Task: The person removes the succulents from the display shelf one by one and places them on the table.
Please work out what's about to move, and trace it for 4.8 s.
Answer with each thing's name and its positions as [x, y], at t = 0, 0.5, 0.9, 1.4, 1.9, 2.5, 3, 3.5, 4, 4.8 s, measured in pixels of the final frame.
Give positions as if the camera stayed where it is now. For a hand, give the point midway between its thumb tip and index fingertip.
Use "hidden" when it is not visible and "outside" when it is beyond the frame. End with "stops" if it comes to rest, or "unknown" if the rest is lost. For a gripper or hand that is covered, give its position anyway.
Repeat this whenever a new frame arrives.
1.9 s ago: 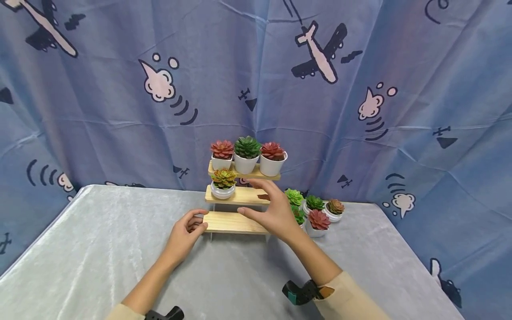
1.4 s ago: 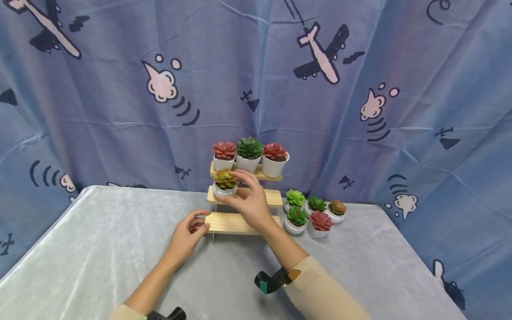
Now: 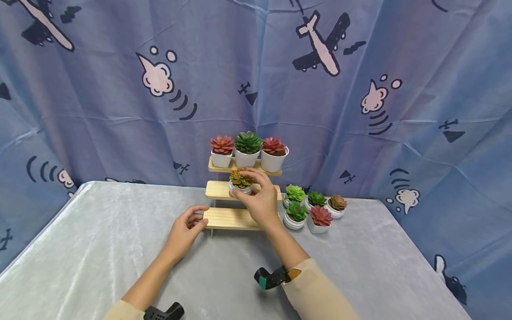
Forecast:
yellow-green succulent in round white pot: [240, 182] [262, 184] [291, 187] [334, 194] [349, 204] [351, 213] [348, 216] [344, 222] [344, 222] [352, 221]
right hand: [244, 180] [267, 182] [295, 182] [338, 191] [353, 200] [356, 208] [353, 213] [348, 217] [348, 219] [348, 204]

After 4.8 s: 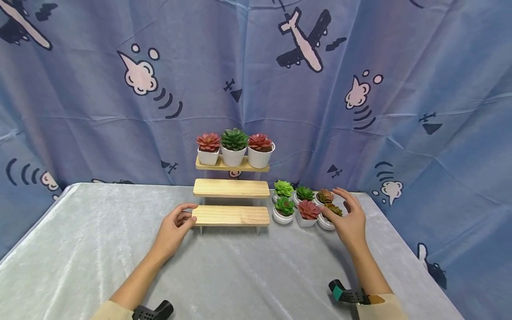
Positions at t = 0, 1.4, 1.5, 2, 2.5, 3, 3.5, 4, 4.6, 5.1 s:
red succulent in round white pot: [259, 151] [259, 151] [259, 151] [259, 150] [260, 150] [278, 158] [288, 181] [294, 207] [286, 225] [286, 227]
right hand: [334, 198] [264, 146] [264, 145] [266, 147] [267, 148] [285, 157] [297, 182] [305, 207] [295, 227] [296, 231]

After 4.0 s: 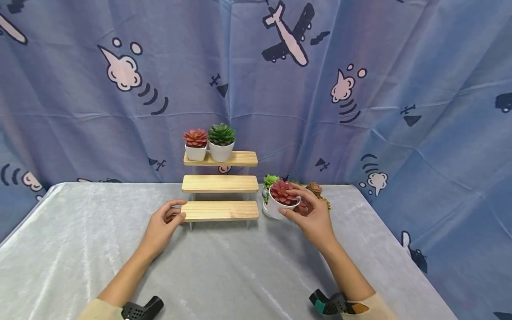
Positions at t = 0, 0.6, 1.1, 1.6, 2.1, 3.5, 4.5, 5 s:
red succulent in round white pot: [281, 200] [274, 218] stops
dark green succulent in tall white pot: [221, 142] [221, 142] [221, 142] [221, 142] [221, 142] [220, 142] [247, 143] [283, 158]
right hand: [292, 200] [284, 219] [284, 223] [283, 222] [282, 200] [226, 135] [253, 138] [293, 155]

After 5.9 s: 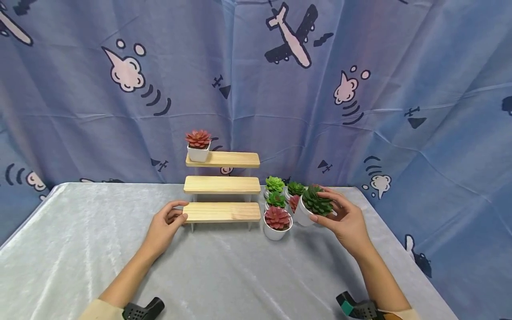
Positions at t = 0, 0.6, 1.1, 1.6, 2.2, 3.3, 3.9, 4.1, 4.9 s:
dark green succulent in tall white pot: [313, 205] [310, 216] [306, 225] stops
red succulent in square white pot: [198, 146] [198, 146] [198, 146] [198, 146] [198, 146] [198, 146] [199, 146] [207, 145] [285, 172]
right hand: [323, 204] [320, 215] [315, 225] [314, 223] [298, 182] [203, 144] [202, 143] [209, 142] [290, 173]

